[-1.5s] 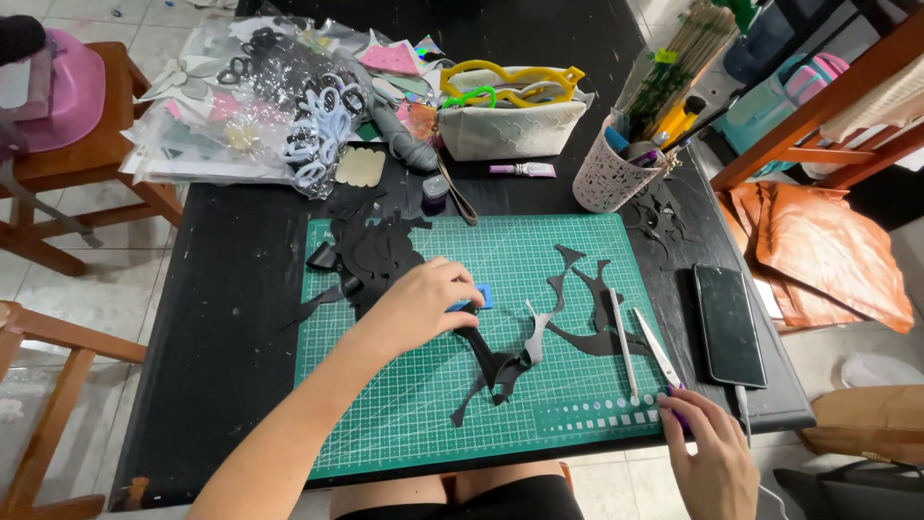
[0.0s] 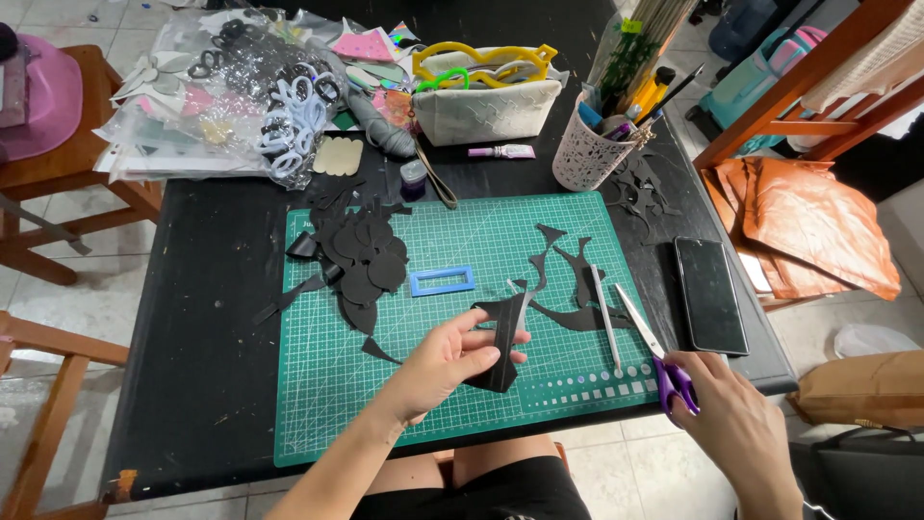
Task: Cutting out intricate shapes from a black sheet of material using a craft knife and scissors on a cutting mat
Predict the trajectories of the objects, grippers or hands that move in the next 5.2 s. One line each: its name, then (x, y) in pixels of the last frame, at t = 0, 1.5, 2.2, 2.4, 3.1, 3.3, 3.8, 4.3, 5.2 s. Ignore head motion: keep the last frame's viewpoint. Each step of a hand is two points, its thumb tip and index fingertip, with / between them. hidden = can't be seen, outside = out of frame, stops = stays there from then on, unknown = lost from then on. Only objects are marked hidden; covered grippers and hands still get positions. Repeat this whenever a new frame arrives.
purple-handled scissors: (658, 358) (542, 437) (534, 434) (535, 434) (538, 440) stops
left hand: (500, 350)/(513, 311) (511, 374)/(485, 328) (517, 382)/(490, 336) (517, 386)/(492, 341) (520, 392)/(496, 343) (520, 392)/(499, 345) (519, 390)/(506, 359) (523, 383)/(517, 394) (522, 382)/(519, 388)
right hand: (673, 402)/(669, 364) (536, 492)/(538, 482) (529, 486)/(532, 480) (530, 489)/(533, 485) (530, 496)/(539, 491) stops

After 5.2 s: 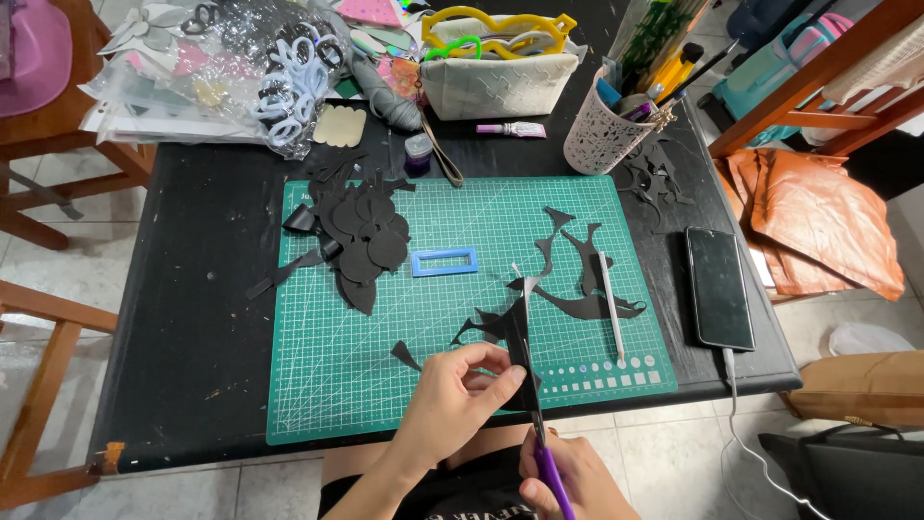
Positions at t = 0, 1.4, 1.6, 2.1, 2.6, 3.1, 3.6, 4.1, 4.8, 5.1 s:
purple-handled scissors: (539, 432) (536, 424) (538, 425) (535, 428) (538, 428) (542, 423) (542, 415) (548, 393) (547, 411) (540, 414)
black sheet piece with thin tail: (513, 332) (513, 345) (513, 345) (510, 344) (515, 351) (521, 358) (519, 354) (513, 349) (498, 335) (497, 347)
left hand: (521, 371)/(518, 377) (522, 362)/(520, 372) (524, 362)/(520, 375) (517, 354)/(517, 364) (522, 360)/(522, 368) (530, 367)/(529, 372) (527, 364)/(529, 373) (527, 358)/(530, 356) (503, 352)/(499, 363) (504, 366)/(496, 379)
right hand: (523, 484)/(540, 484) (521, 472)/(532, 470) (520, 471)/(532, 471) (516, 475)/(530, 476) (520, 472)/(531, 468) (525, 463)/(530, 458) (521, 454)/(532, 458) (527, 427)/(536, 437) (545, 460)/(551, 455) (537, 466)/(542, 460)

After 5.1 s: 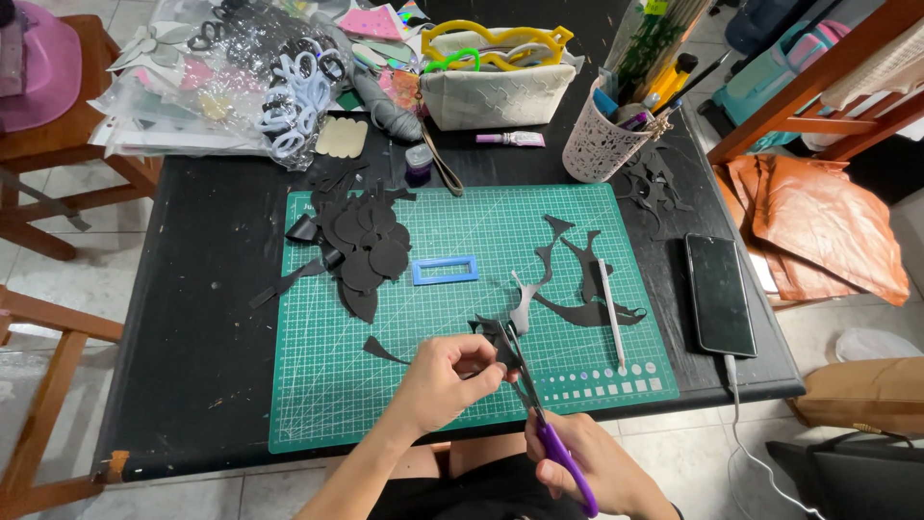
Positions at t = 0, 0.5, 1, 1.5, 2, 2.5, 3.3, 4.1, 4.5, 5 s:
purple-handled scissors: (540, 417) (536, 419) (566, 382) (507, 357) (508, 324) (525, 353) (502, 439) stops
black sheet piece with thin tail: (498, 351) (495, 355) (488, 374) (463, 371) (453, 345) (455, 345) (472, 349) (476, 355) stops
narrow black offcut strip: (521, 396) (521, 396) (521, 396) (481, 388) (466, 360) (519, 368) stops
left hand: (505, 369)/(497, 382) (504, 372)/(496, 383) (494, 389)/(489, 392) (469, 400)/(455, 385) (457, 355)/(445, 358) (455, 359)/(462, 357) (479, 372)/(481, 376) (485, 387)/(484, 390) (485, 386)/(485, 393) (481, 376)/(480, 382)
right hand: (537, 468)/(543, 463) (526, 467)/(540, 468) (536, 410)/(531, 414) (481, 391)/(483, 392) (476, 353)/(478, 359) (505, 379)/(535, 355) (496, 490)/(500, 488) (492, 483)/(500, 481) (494, 482)/(501, 482) (495, 484)/(506, 488)

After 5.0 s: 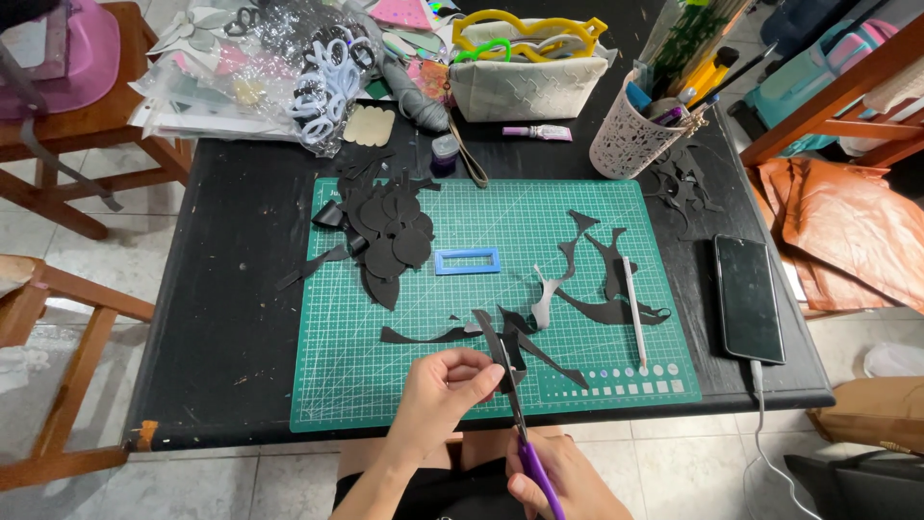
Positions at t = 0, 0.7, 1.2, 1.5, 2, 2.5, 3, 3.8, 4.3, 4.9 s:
right hand: (513, 479)/(521, 484) (513, 476)/(522, 480) (514, 478)/(522, 482) (516, 475)/(523, 477) (511, 473)/(526, 479) (517, 475)/(526, 481) (514, 472)/(525, 478) (511, 467)/(523, 469) (507, 468)/(524, 472) (510, 461)/(522, 464)

